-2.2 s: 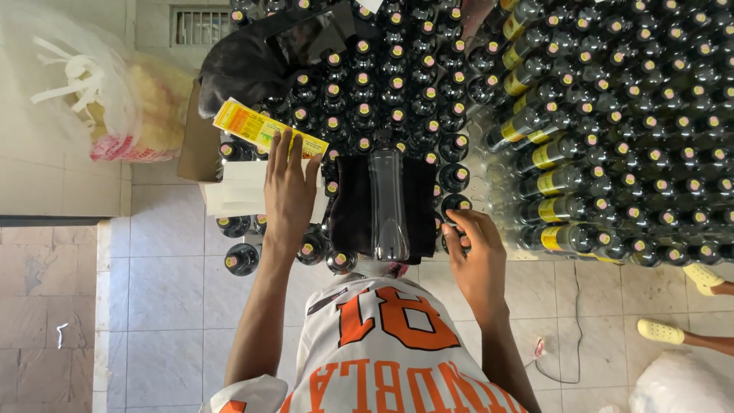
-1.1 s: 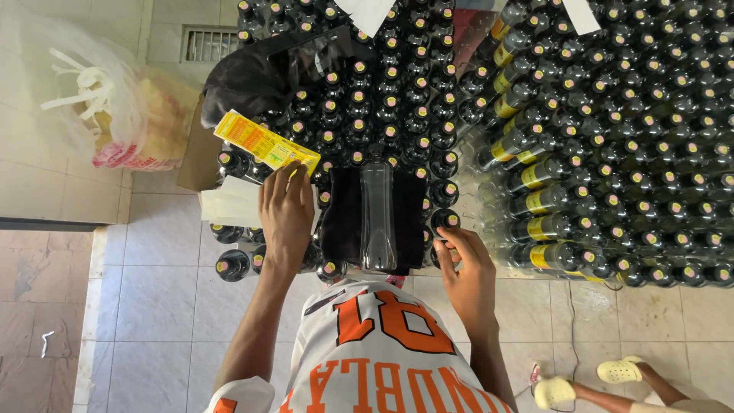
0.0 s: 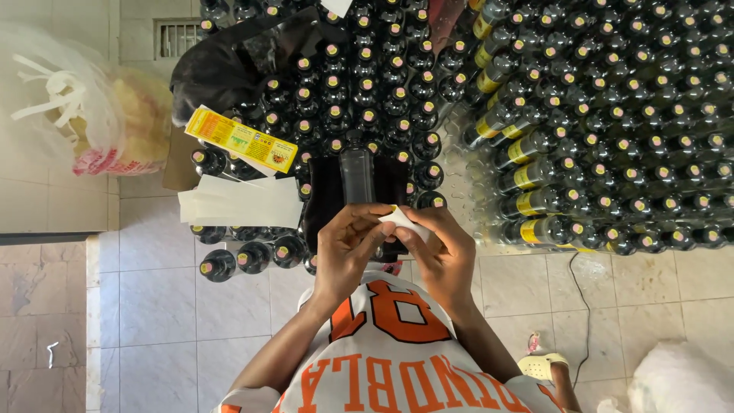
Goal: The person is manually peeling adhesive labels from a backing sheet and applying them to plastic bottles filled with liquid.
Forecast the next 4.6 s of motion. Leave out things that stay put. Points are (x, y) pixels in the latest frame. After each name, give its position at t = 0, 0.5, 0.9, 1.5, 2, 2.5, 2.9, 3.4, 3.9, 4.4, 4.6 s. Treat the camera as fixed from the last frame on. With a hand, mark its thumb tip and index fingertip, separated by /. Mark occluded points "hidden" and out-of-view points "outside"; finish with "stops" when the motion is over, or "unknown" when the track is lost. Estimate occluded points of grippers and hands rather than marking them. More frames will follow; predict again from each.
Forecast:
yellow adhesive label: (404, 223) (415, 246) (423, 235) (382, 215) (400, 244) (407, 235) (374, 236) (346, 218) (333, 214) (347, 225) (351, 229)
white label backing sheet: hidden hidden hidden hidden hidden hidden (355, 213) (330, 210) hidden hidden hidden
left hand: (391, 227)/(391, 211) (400, 233)/(407, 218) (410, 230)/(416, 219) (348, 206)/(354, 189) (395, 234)/(384, 205) (394, 262)/(396, 213) (323, 209)/(344, 196) (276, 206)/(299, 191) (328, 234)/(334, 217) (309, 211)/(331, 212) (292, 221)/(341, 190)
right hand: (402, 230)/(408, 212) (425, 219)/(422, 209) (411, 226)/(415, 210) (436, 233)/(430, 225) (430, 237)/(428, 231) (401, 248)/(395, 244) (395, 227)/(391, 219) (376, 224)/(374, 209) (354, 251)/(335, 231) (367, 246)/(354, 225) (374, 238)/(363, 216)

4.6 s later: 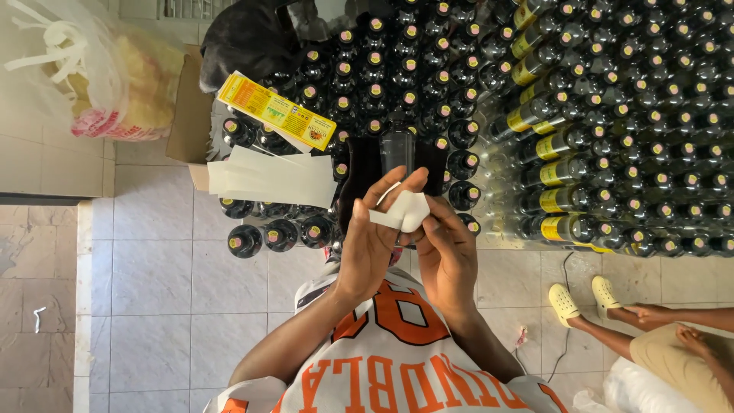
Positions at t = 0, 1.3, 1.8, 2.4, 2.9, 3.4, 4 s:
yellow adhesive label: (409, 211) (494, 209) (453, 237) (366, 216) (410, 204) (411, 172) (410, 168)
left hand: (358, 198)/(402, 170) (218, 146)/(163, 135) (420, 264)/(412, 235) (338, 219)/(335, 208) (385, 199)/(377, 188) (387, 162)/(383, 161) (389, 159)/(384, 165)
right hand: (429, 222)/(418, 198) (533, 229)/(537, 207) (481, 258)/(484, 243) (404, 270)/(388, 253) (435, 203)/(437, 201) (431, 171)/(433, 167) (429, 168)/(434, 170)

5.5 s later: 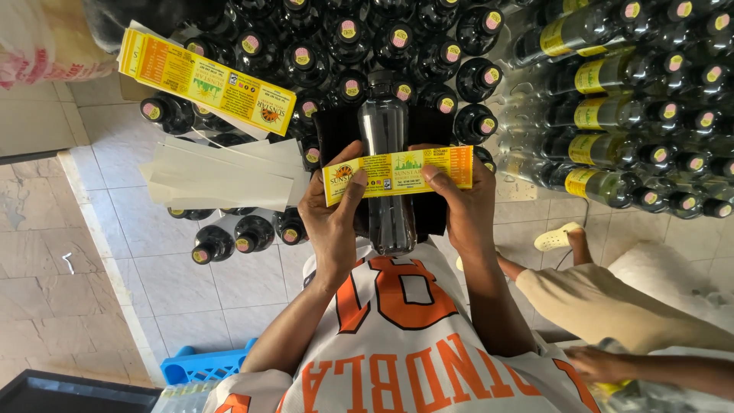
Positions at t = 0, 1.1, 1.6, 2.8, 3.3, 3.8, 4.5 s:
clear plastic bottle with black cap: (388, 166) (472, 174) (497, 137) (419, 176) (407, 157) (422, 172) (431, 164)
yellow adhesive label: (397, 173) (474, 257) (491, 198) (440, 238) (431, 207) (443, 226) (454, 209)
left hand: (367, 173)/(361, 167) (450, 250)/(427, 240) (463, 289)/(454, 271) (383, 206)/(424, 156) (422, 224)/(404, 153) (444, 236)/(402, 155) (471, 222)/(421, 137)
right hand: (424, 168)/(426, 157) (424, 290)/(429, 210) (435, 238)/(456, 197) (407, 254)/(445, 206) (427, 256)/(427, 199) (429, 275)/(444, 241) (440, 242)/(497, 209)

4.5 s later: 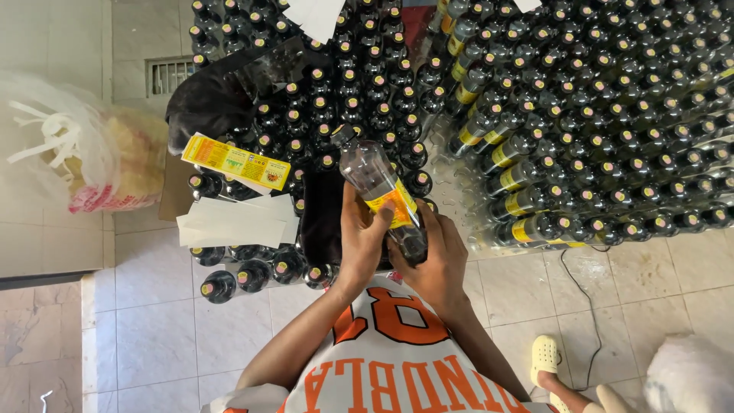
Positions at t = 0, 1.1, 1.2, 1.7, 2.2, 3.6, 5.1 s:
clear plastic bottle with black cap: (382, 195) (387, 198) (390, 197) (417, 204) (457, 208) (495, 120) hidden
yellow adhesive label: (392, 206) (401, 209) (402, 207) (432, 218) (459, 229) (477, 129) hidden
left hand: (400, 206)/(366, 165) (404, 193)/(395, 171) (409, 195)/(399, 174) (470, 244)/(455, 202) (477, 257)/(455, 216) (460, 283)/(459, 257) (321, 206)/(331, 187)
right hand: (390, 238)/(420, 202) (405, 234)/(429, 204) (408, 234)/(432, 205) (458, 238)/(465, 216) (509, 250)/(516, 216) (487, 128)/(503, 108) (361, 184)/(372, 172)

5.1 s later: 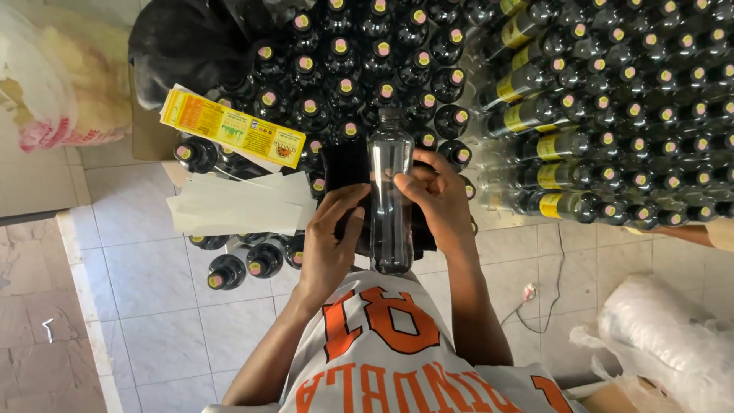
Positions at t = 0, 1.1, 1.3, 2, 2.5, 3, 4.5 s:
yellow adhesive label: hidden (237, 135) (237, 135) (237, 135) (246, 139) (299, 178) (446, 277)
left hand: (359, 211)/(371, 188) (353, 215)/(356, 187) (347, 216)/(337, 188) (323, 187)/(308, 181) (294, 174)/(294, 171) (289, 215)/(290, 203) (436, 254)/(421, 217)
right hand: (402, 177)/(410, 156) (409, 175)/(414, 155) (421, 190)/(436, 167) (435, 206)/(440, 193) (457, 219)/(458, 208) (472, 229)/(478, 213) (515, 267)/(508, 242)

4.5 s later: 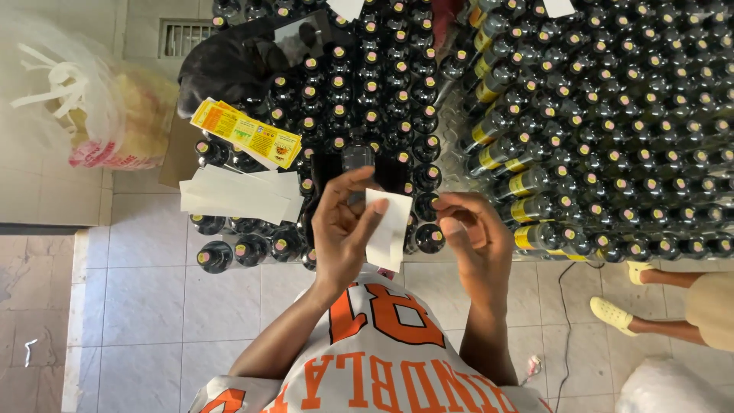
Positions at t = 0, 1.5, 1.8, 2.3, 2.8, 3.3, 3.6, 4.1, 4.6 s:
yellow adhesive label: (387, 229) (348, 215) (346, 198) (415, 181) (387, 205) (410, 228) (411, 240) (400, 223) (430, 210)
white label backing sheet: hidden (344, 222) (301, 196) (228, 191) stops
left hand: (377, 203)/(366, 172) (334, 208)/(360, 207) (266, 182)/(293, 173) (160, 183)/(162, 166) (274, 196)/(279, 178) (411, 232)/(419, 217) (408, 223)/(420, 220) (346, 180)/(369, 192) (178, 165)/(199, 163)
right hand: (442, 221)/(439, 203) (365, 222)/(358, 216) (380, 210)/(376, 198) (465, 201)/(467, 192) (435, 219)/(436, 202) (428, 248)/(418, 226) (429, 252)/(415, 228) (423, 238)/(413, 221) (482, 227)/(487, 209)

